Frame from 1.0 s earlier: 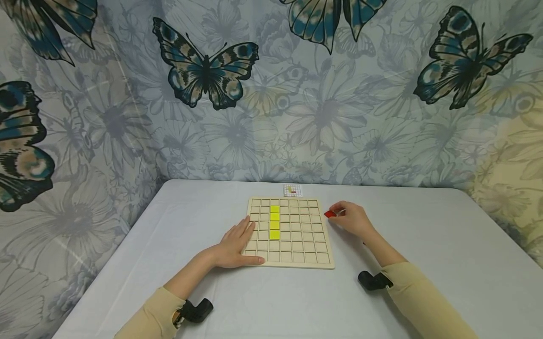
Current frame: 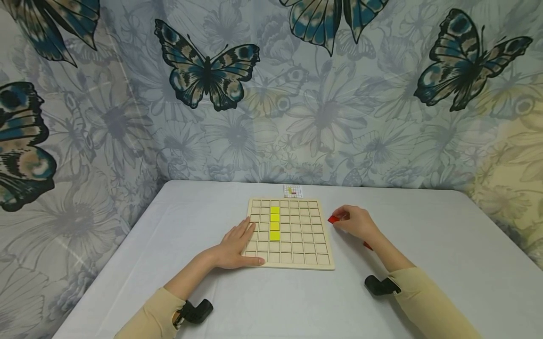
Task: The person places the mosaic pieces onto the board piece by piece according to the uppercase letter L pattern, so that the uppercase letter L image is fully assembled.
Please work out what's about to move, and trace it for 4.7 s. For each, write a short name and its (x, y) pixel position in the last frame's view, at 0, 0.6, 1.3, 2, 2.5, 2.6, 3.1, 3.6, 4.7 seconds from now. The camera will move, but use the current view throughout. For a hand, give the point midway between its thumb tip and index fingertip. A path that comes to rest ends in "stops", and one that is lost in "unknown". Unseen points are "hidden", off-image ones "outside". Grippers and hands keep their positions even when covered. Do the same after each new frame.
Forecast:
red square mosaic tile: (333, 219) (333, 219) (333, 220) (318, 225) (305, 231) (302, 232) (291, 235) (287, 236) (286, 236)
right hand: (342, 220) (342, 222) (342, 221) (327, 227) (313, 233) (312, 234) (301, 238) (295, 239) (303, 235)

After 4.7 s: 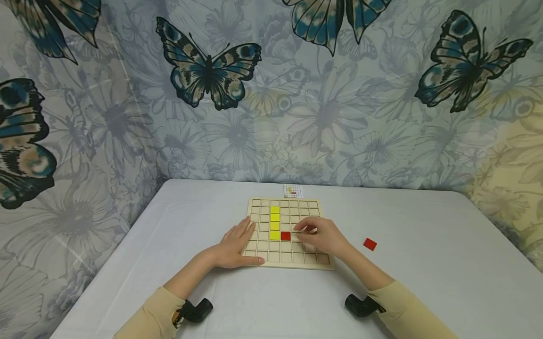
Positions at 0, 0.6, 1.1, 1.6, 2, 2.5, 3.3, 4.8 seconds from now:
red square mosaic tile: (370, 244) (370, 244) (370, 244) (370, 243) (370, 243) (364, 243) (363, 243) (309, 240)
right hand: (304, 235) (329, 234) (350, 236) (367, 240) (374, 244) (369, 245) (371, 245) (317, 243)

